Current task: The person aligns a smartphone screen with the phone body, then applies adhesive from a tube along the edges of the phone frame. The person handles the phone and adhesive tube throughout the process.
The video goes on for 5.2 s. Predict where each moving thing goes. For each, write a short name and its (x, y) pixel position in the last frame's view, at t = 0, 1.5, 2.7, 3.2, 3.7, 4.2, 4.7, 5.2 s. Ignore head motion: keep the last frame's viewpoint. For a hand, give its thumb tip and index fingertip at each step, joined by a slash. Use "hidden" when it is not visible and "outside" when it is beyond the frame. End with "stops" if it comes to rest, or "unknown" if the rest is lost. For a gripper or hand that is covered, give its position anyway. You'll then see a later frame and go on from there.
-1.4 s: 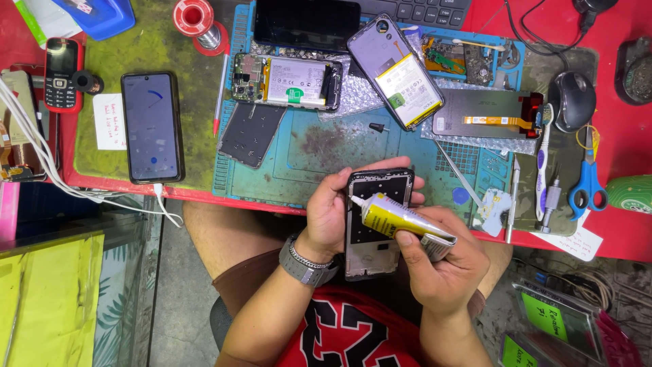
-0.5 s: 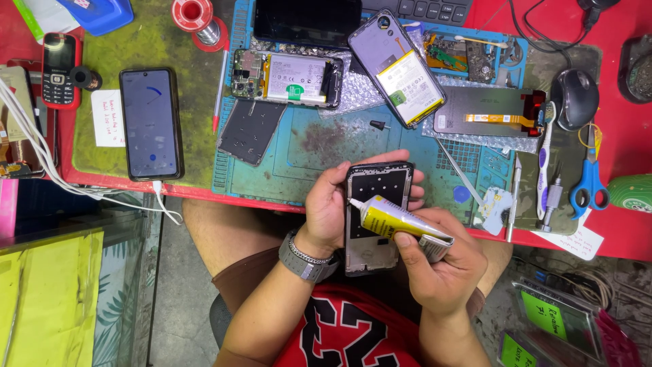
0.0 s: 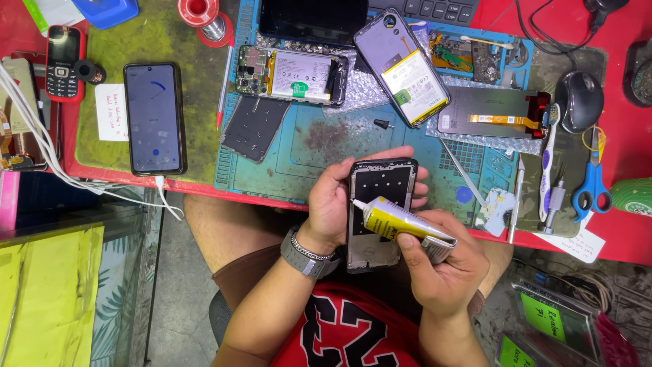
black and gray phone frame: (379, 214) (379, 205) (375, 196) (375, 192) (374, 188) (373, 186) (370, 183) (369, 181)
yellow and silver adhesive tube: (404, 225) (403, 231) (398, 235) (397, 238) (397, 240) (396, 244) stops
left hand: (353, 161)/(411, 151) (350, 153)/(410, 141) (344, 141)/(404, 128) (342, 138)/(403, 124) (342, 133)/(401, 120) (341, 130)/(402, 116) (338, 129)/(399, 114) (336, 128)/(398, 112)
right hand: (405, 234)/(409, 227) (402, 240)/(404, 231) (398, 244)/(401, 239) (397, 247)/(401, 236) (397, 249)/(400, 237) (398, 252)/(400, 239) (396, 254)/(397, 242) (395, 257)/(396, 245)

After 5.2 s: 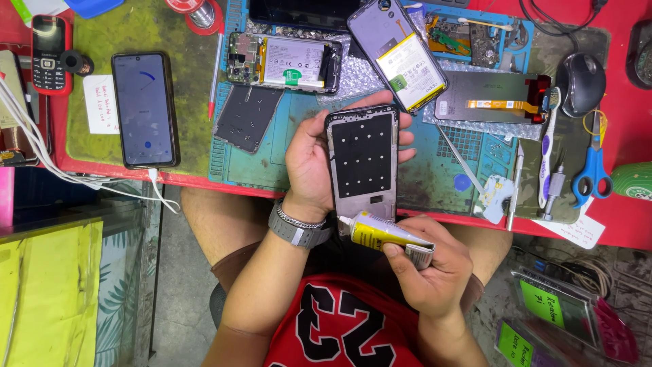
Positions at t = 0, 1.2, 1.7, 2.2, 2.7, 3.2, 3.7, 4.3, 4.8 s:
black and gray phone frame: (363, 168) (361, 163) (358, 160) (356, 157) (353, 155) (351, 153) (351, 152) (347, 150) (386, 206)
yellow and silver adhesive tube: (388, 236) (387, 239) (385, 240) (384, 241) (383, 242) (384, 243) (384, 243) (393, 243) (440, 226)
left hand: (327, 114)/(391, 96) (324, 106)/(388, 90) (320, 103)/(384, 86) (317, 101)/(383, 82) (312, 99)/(380, 77) (310, 95)/(378, 73) (308, 93)/(377, 72) (306, 89)/(373, 70) (366, 136)/(423, 171)
right hand: (389, 245)/(391, 233) (389, 248)/(388, 237) (387, 250)/(388, 239) (386, 252)/(386, 242) (385, 254)/(386, 242) (385, 254)/(386, 243) (385, 254)/(386, 243) (395, 254)/(398, 243) (446, 247)/(433, 216)

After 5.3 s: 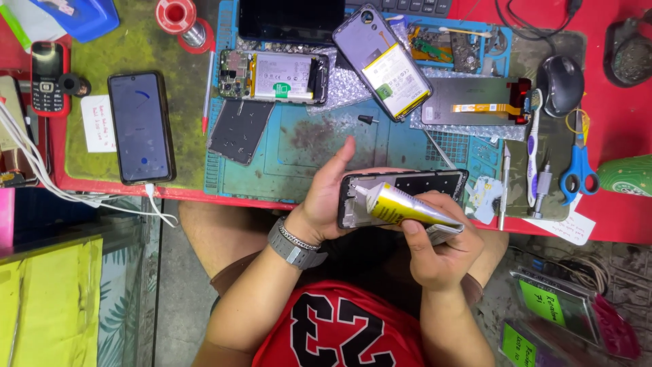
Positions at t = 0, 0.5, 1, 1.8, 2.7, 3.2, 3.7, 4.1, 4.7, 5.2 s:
yellow and silver adhesive tube: (409, 209) (404, 206) (403, 208) (402, 215) (400, 219) (399, 222) (398, 227) (396, 229) (394, 234) (392, 236)
right hand: (410, 218)/(412, 210) (406, 216)/(407, 207) (404, 217)/(406, 209) (400, 223)/(403, 213) (401, 228)/(403, 217) (398, 231)/(401, 218) (395, 235)/(398, 224) (395, 237)/(398, 226) (392, 242)/(397, 229) (389, 245)/(393, 231)

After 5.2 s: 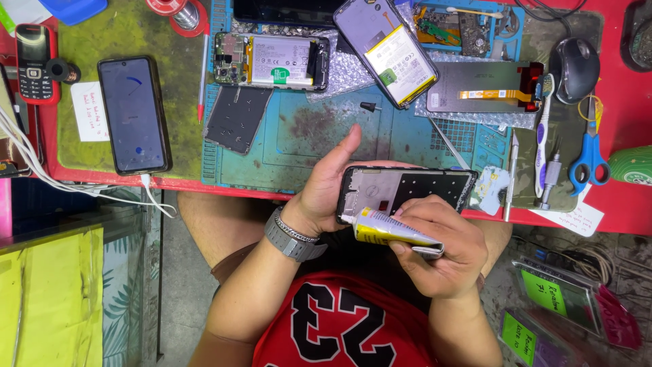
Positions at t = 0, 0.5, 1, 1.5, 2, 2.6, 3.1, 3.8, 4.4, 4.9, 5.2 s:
black and gray phone frame: (404, 197) (405, 198) (402, 199) (395, 203) (363, 193) (344, 147) (374, 166) stops
yellow and silver adhesive tube: (394, 230) (392, 234) (389, 236) (385, 237) (473, 187) (451, 187) (391, 174) stops
left hand: (358, 130)/(415, 172) (357, 132)/(415, 173) (359, 133)/(415, 174) (369, 142)/(414, 181) (335, 125)/(363, 170) (273, 133)/(327, 112) (302, 141)/(370, 124) (306, 149)/(369, 127) stops
right hand: (391, 240)/(395, 226) (386, 242)/(393, 230) (386, 246)/(392, 233) (380, 242)/(386, 235) (485, 193)/(467, 181) (465, 199)/(453, 165) (390, 187)/(396, 183) (388, 173)/(388, 171) (388, 172)/(389, 171) (388, 175)/(388, 175) (390, 177)/(390, 178)

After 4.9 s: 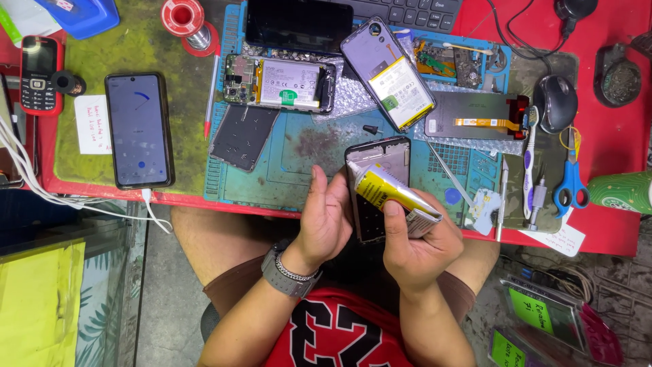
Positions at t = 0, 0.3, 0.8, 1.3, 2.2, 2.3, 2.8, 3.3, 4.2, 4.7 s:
black and gray phone frame: (381, 190) (381, 190) (381, 189) (382, 186) (381, 185) (380, 185) (378, 184) (377, 182) (374, 178) (372, 176)
yellow and silver adhesive tube: (394, 196) (394, 197) (395, 201) (395, 203) (394, 205) (393, 206) (393, 208) (392, 210) stops
left hand: (314, 169)/(373, 149) (316, 170)/(373, 151) (313, 167)/(376, 148) (314, 166)/(376, 146) (311, 164)/(379, 152) (309, 166)/(379, 154) (310, 167)/(377, 155) (306, 163)/(377, 152) (303, 161)/(372, 147) (298, 158)/(372, 149)
right hand: (396, 199)/(395, 199) (398, 201)/(397, 201) (397, 204)/(397, 204) (398, 206)/(397, 206) (399, 208)/(399, 207) (397, 210)/(396, 209) (397, 212)/(395, 213) (397, 215)/(397, 217) (395, 218)/(395, 218) (393, 219)/(394, 219)

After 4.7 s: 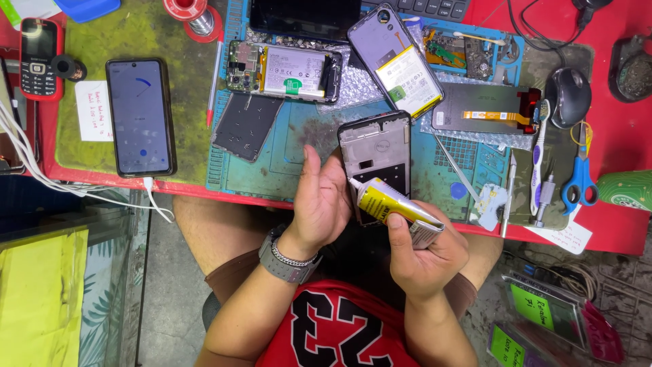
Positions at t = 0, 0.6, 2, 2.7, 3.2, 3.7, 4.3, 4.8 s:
black and gray phone frame: (378, 168) (375, 165) (368, 154) (364, 149) (360, 145) (356, 141) (354, 135) (351, 131)
yellow and silver adhesive tube: (396, 208) (395, 210) (393, 214) (392, 216) stops
left hand: (302, 148)/(379, 140) (298, 144)/(375, 138) (290, 135)/(366, 121) (284, 132)/(361, 115) (283, 130)/(356, 108) (278, 129)/(353, 104) (270, 123)/(354, 99) (262, 120)/(347, 92)
right hand: (399, 213)/(400, 213) (399, 216)/(399, 214) (398, 219)/(398, 219) (394, 219)/(395, 219) (392, 225)/(398, 219) stops

